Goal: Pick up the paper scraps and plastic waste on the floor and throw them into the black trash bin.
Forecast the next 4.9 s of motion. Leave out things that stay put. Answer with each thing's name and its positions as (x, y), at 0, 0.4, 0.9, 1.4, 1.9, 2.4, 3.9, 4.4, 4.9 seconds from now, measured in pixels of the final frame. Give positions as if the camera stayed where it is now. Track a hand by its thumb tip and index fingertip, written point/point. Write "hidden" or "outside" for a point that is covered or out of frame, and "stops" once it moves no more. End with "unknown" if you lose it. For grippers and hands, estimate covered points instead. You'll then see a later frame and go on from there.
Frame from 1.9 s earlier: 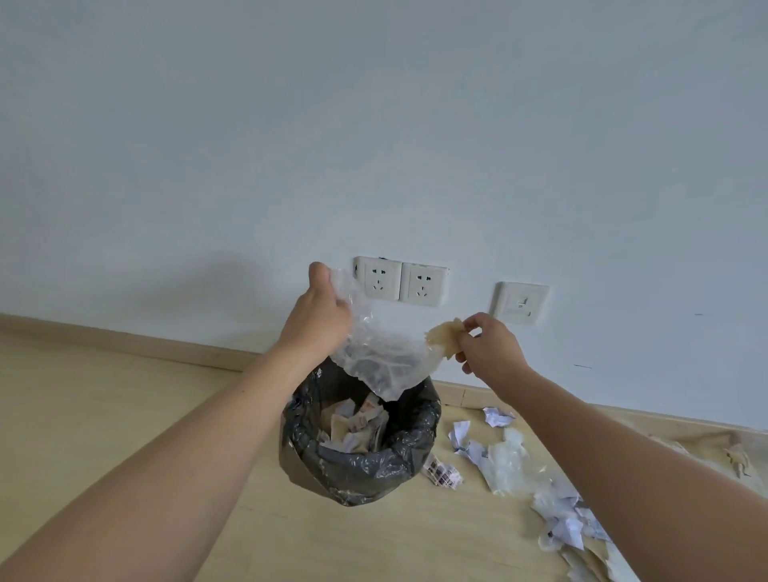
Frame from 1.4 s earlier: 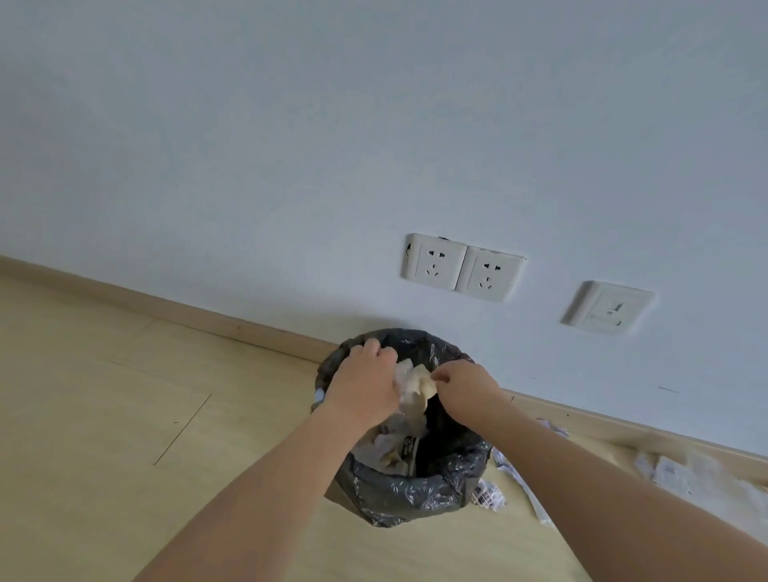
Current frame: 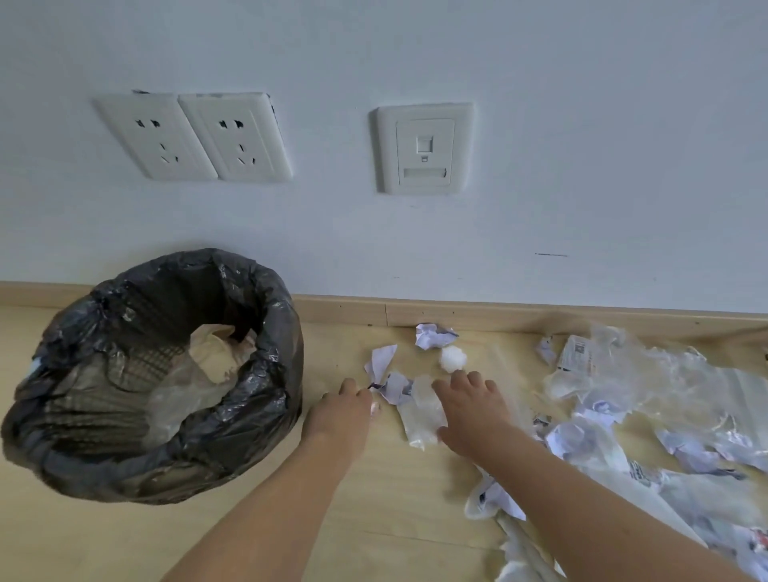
small patterned wrapper: (371, 406) (359, 364) (337, 285) (176, 363) (114, 388) (114, 388) hidden hidden hidden
frosted plastic pouch: (504, 384) (511, 378) (410, 286) (189, 312) (204, 350) stops
torn white tissue: (421, 414) (421, 414) (421, 414) (421, 414) (421, 414) (435, 405) (36, 287) (126, 356) (146, 359)
round white cotton pad: (452, 358) (452, 358) (452, 358) (452, 358) (452, 358) (452, 356) (240, 254) (232, 371) (232, 371)
left hand: (354, 420)/(358, 399) (362, 409)/(369, 412) (309, 290)/(311, 283) (104, 352)/(121, 319) (253, 291)/(263, 272) (418, 437)/(413, 416) outside (30, 361)/(70, 339) (403, 432)/(426, 407)
right hand: (441, 420)/(436, 379) (463, 380)/(454, 381) (420, 290)/(409, 279) (167, 284)/(179, 245) (395, 304)/(389, 274) (458, 362)/(467, 341) (194, 264)/(197, 243) (207, 334)/(223, 304) (525, 382)/(510, 351)

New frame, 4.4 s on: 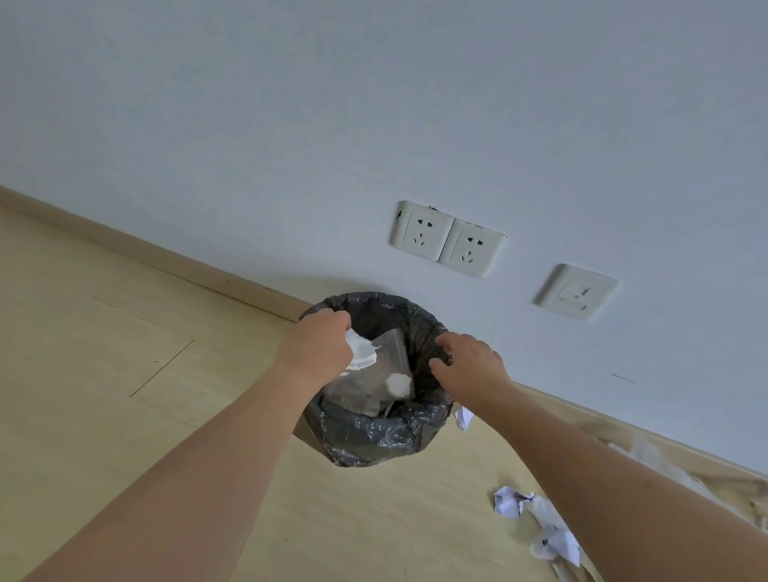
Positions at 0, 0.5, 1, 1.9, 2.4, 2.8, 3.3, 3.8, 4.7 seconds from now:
crumpled paper scrap: (509, 502) (509, 502) (506, 486) (498, 466) (428, 286) (376, 376) hidden hidden hidden
crumpled paper scrap: (510, 410) (510, 410) (503, 409) (547, 410) (499, 292) (384, 373) (384, 373) hidden hidden
triangular paper scrap: (463, 416) (463, 416) (463, 416) (463, 416) (463, 416) (463, 416) (463, 416) (479, 431) (479, 351)
brown printed paper scrap: (571, 499) (571, 499) (571, 499) (571, 499) (571, 499) (571, 499) (571, 499) (581, 461) (604, 373)
left hand: (330, 336)/(345, 330) (519, 469)/(531, 458) (487, 489)/(482, 489) (491, 474)/(482, 490) (404, 297)/(404, 320) (369, 328)/(364, 336) (495, 431)/(503, 417) (479, 456)/(484, 432) (479, 346)/(482, 344)
right hand: (436, 357)/(436, 340) (611, 459)/(596, 437) (515, 424)/(513, 406) (569, 437)/(569, 449) (519, 318)/(526, 334) (456, 351)/(455, 350) (578, 472)/(572, 455) (575, 483)/(579, 501) (620, 363)/(640, 402)

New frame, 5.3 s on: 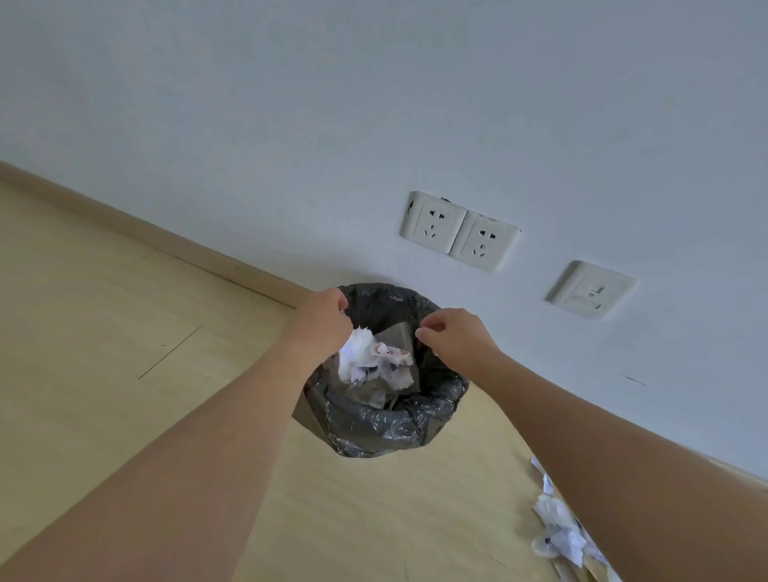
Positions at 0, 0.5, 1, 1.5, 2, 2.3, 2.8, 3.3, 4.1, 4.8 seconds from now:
small crumpled paper scrap: (558, 482) (558, 482) (558, 482) (504, 494) (501, 416) (499, 344) (375, 355) hidden hidden hidden
small crumpled paper scrap: (585, 515) (585, 515) (585, 515) (604, 505) (627, 493) (577, 407) hidden hidden hidden hidden
folded paper scrap: (568, 545) (568, 545) (568, 545) (568, 545) (568, 545) (568, 545) (568, 545) (568, 545) (550, 515) (474, 377)
torn white tissue: hidden hidden hidden hidden hidden hidden hidden (656, 539) (629, 522) (567, 401)
left hand: (333, 313)/(345, 302) (459, 367)/(471, 360) (553, 466)/(566, 469) (501, 487)/(502, 495) (533, 474)/(538, 485) (490, 338)/(493, 355) (352, 342)/(374, 339) (576, 495)/(581, 486) (555, 498)/(558, 511) (479, 367)/(480, 375)
right hand: (422, 328)/(418, 332) (610, 438)/(600, 419) (658, 528)/(637, 511) (589, 511)/(580, 510) (632, 483)/(620, 491) (589, 404)/(571, 414) (428, 359)/(424, 343) (714, 571)/(695, 544) (659, 518)/(663, 537) (621, 396)/(605, 405)

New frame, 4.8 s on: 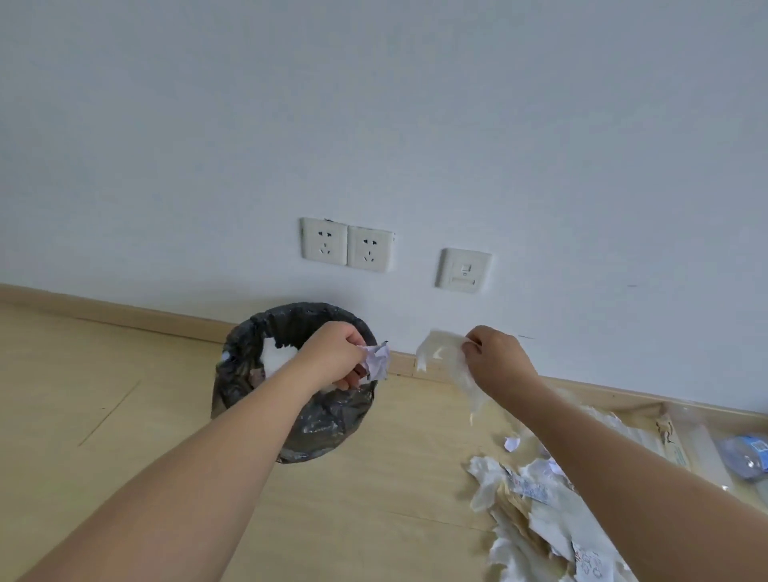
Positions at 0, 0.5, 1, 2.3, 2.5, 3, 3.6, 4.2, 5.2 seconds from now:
folded paper scrap: (374, 360) (280, 390) stops
torn white tissue: (449, 360) (299, 346) (315, 350) (315, 350) (315, 350) (315, 350) hidden hidden hidden
small white tissue piece: hidden hidden hidden (462, 435) (438, 391) (302, 319) (271, 357) hidden hidden
large white paper towel: (562, 516) (562, 516) (562, 516) (556, 477) (562, 452) (461, 350) (322, 321) (318, 358) (318, 358)
torn white tissue: (485, 478) (485, 478) (485, 478) (485, 478) (485, 478) (485, 478) (485, 478) (485, 478) (482, 462)
left hand: (361, 348)/(364, 354) (227, 346)/(229, 342) (375, 349)/(385, 351) (447, 418)/(440, 425) (423, 374)/(416, 386) (286, 304)/(288, 312) (252, 356)/(255, 363) (407, 360)/(412, 355) (407, 457)/(416, 459)
right hand: (475, 343)/(468, 354) (310, 314)/(309, 310) (470, 378)/(466, 366) (577, 451)/(581, 466) (569, 395)/(576, 412) (454, 288)/(462, 302) (305, 342)/(314, 357) (481, 393)/(475, 382) (495, 441)/(488, 451)

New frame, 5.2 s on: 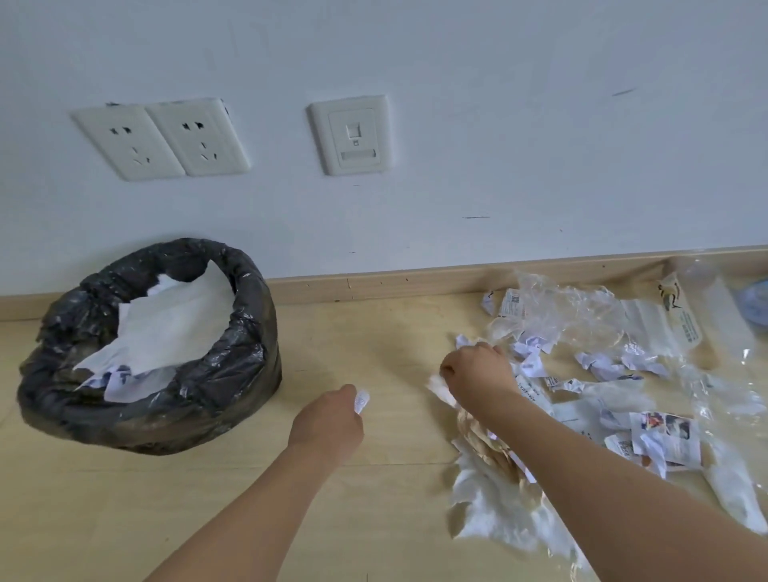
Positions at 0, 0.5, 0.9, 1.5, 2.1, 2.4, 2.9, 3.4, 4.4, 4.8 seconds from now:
sachet with red mark: (360, 401) (285, 322) (52, 268) (71, 363) hidden hidden hidden hidden hidden hidden
torn white tissue: (444, 388) (455, 336) (249, 201) (172, 314) (172, 317) (172, 317) (172, 317) (172, 317) hidden hidden
white printed label: (516, 407) (516, 407) (516, 407) (516, 407) (516, 407) (516, 407) (512, 400) (481, 358) (223, 250) (53, 273)
long ragged white tissue: hidden hidden hidden hidden (592, 509) (592, 509) (585, 524) (598, 505) (464, 415) (81, 268)
left hand: (341, 409)/(351, 409) (263, 338)/(273, 339) (26, 283)/(53, 270) (33, 304)/(36, 310) (436, 392)/(442, 377) (504, 419)/(490, 407) (492, 403)/(484, 419) (463, 370)/(456, 389) (189, 258)/(154, 279) (9, 294)/outside
right hand: (453, 363)/(448, 375) (440, 277)/(435, 289) (208, 130)/(198, 126) (145, 271)/(154, 272) (595, 390)/(584, 368) (597, 434)/(584, 430) (559, 448)/(550, 432) (586, 423)/(572, 429) (467, 168)/(418, 172) outside

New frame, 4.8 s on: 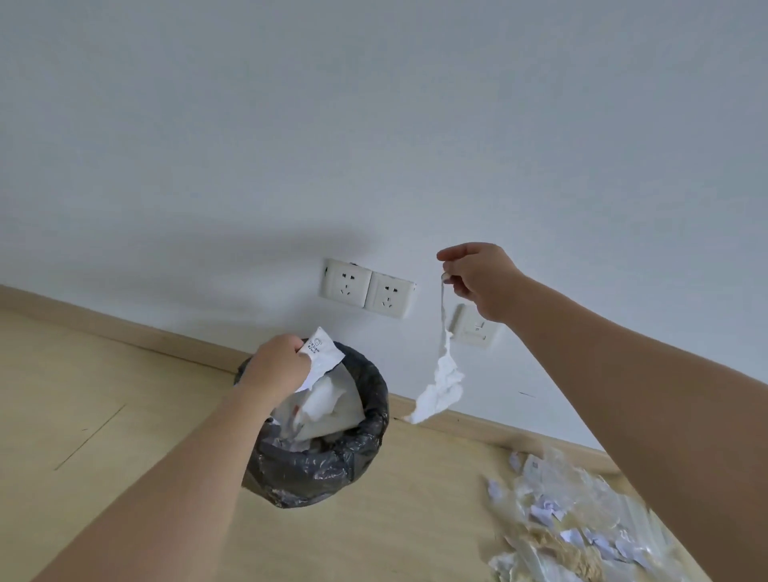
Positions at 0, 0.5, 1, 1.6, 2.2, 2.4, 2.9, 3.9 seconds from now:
white printed label: (318, 355) hidden hidden (281, 432) (281, 432) (281, 432) (281, 432) hidden
long ragged white tissue: (440, 386) (315, 389) (317, 401) (332, 409) hidden hidden hidden hidden
crumpled white tissue: outside outside outside outside outside outside (461, 477) (296, 393)
thin white tissue piece: hidden hidden hidden hidden (529, 557) (544, 552) (521, 465) (319, 403)
left hand: (293, 359)/(294, 364) (296, 394)/(286, 406) (292, 393)/(292, 396) (483, 491)/(482, 472) outside (482, 564)/(477, 567) (440, 449)/(437, 448) (299, 426)/(285, 428)
right hand: (452, 273)/(442, 260) (362, 342)/(345, 338) (344, 387)/(337, 395) (581, 522)/(564, 508) (549, 566)/(536, 555) (558, 542)/(565, 559) (538, 452)/(533, 456) (335, 383)/(324, 378)

